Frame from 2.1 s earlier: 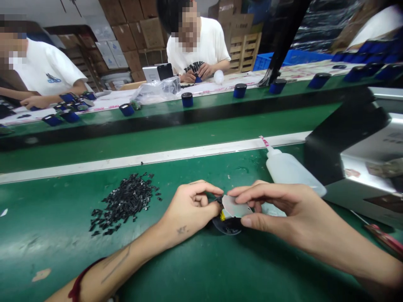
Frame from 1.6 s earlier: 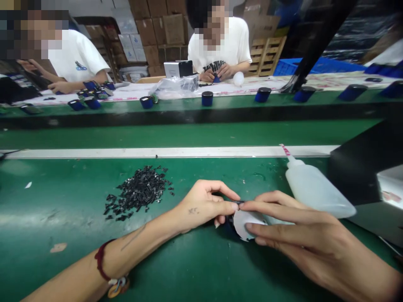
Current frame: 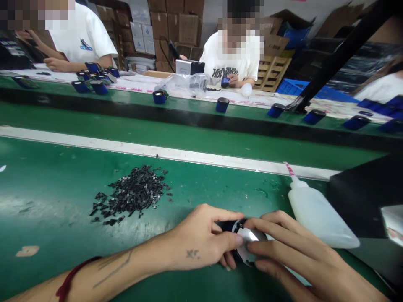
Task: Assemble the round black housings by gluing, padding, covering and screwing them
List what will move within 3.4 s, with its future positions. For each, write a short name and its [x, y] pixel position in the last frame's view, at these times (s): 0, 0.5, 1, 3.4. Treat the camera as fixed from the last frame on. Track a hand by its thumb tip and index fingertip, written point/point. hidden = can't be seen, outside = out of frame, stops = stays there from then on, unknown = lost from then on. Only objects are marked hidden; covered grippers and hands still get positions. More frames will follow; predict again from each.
round silver plate: [249, 243] [244, 242] [240, 242] hidden
left hand: [248, 239]/[251, 219] [246, 233]/[246, 217] [241, 230]/[254, 222] unknown
right hand: [265, 252]/[246, 248] [272, 258]/[247, 245] [267, 255]/[243, 247] unknown

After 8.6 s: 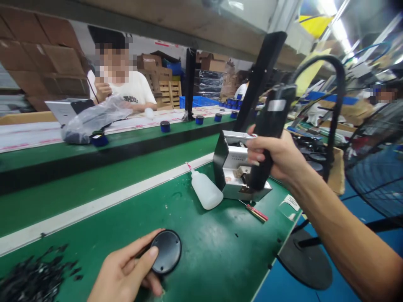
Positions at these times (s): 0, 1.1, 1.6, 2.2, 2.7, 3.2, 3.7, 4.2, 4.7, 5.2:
round black housing: hidden [156, 273] [161, 262] [166, 252] [166, 261] [167, 260] [168, 251] [168, 257] [164, 264] [162, 264]
round black cover: hidden [158, 268] [163, 258] [167, 247] [168, 253] [168, 255] [169, 247] [168, 251] [165, 256] [163, 257]
black electric screwdriver: [271, 134] [161, 183] [156, 181] [281, 121] [162, 149] [139, 171] [295, 118] [275, 148] [146, 232] [97, 260]
right hand: [250, 143]/[257, 130] [132, 253]/[136, 217] [116, 256]/[165, 212] [252, 131]/[262, 122] [122, 190]/[138, 169] [86, 233]/[107, 212] [231, 149]/[252, 136] [250, 152]/[254, 143] [126, 256]/[157, 230] [79, 276]/[92, 252]

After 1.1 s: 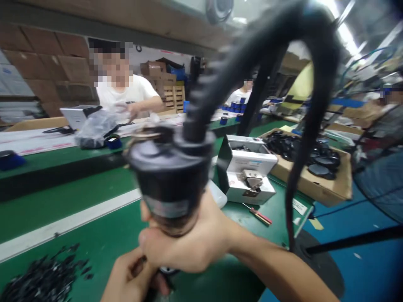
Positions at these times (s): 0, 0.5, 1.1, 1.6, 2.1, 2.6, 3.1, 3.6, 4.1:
round black housing: [165, 275] [169, 265] [174, 255] [174, 264] [174, 264] [175, 255] [175, 260] [172, 267] [170, 267]
round black cover: [167, 271] [171, 261] [174, 251] [175, 256] [176, 258] [176, 251] [176, 255] [173, 259] [171, 260]
black electric screwdriver: [171, 189] [167, 186] [283, 129] [175, 159] [154, 179] [294, 131] [278, 155] [162, 233] [123, 256]
right hand: [147, 253]/[151, 220] [134, 254]/[176, 216] [255, 138]/[265, 130] [140, 195]/[153, 176] [107, 233]/[125, 215] [236, 157]/[255, 146] [254, 158]/[258, 150] [144, 254]/[170, 231] [105, 270]/[116, 249]

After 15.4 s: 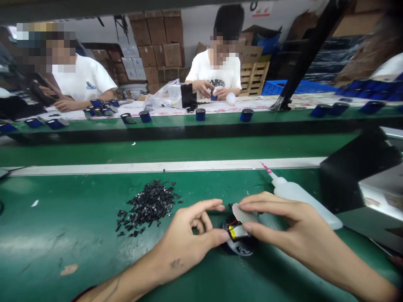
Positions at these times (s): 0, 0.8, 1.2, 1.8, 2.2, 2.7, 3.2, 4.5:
round silver plate: [244, 214] [248, 233] [246, 233] [243, 235] [242, 235] [239, 236] [239, 235] hidden
small black plastic clip: [230, 207] [237, 217] [236, 218] [236, 219] [236, 220] hidden hidden hidden
left hand: [230, 229]/[226, 202] [240, 224]/[244, 218] [242, 220]/[247, 215] [239, 221]/[247, 212] [239, 221]/[247, 213] [242, 227]/[247, 214] [238, 227]/[244, 221] unknown
right hand: [243, 222]/[238, 214] [258, 248]/[238, 236] [264, 245]/[240, 240] [263, 246]/[241, 237] [262, 244]/[243, 238] [253, 237]/[241, 236] [256, 235]/[241, 248] [342, 191]/[338, 195]

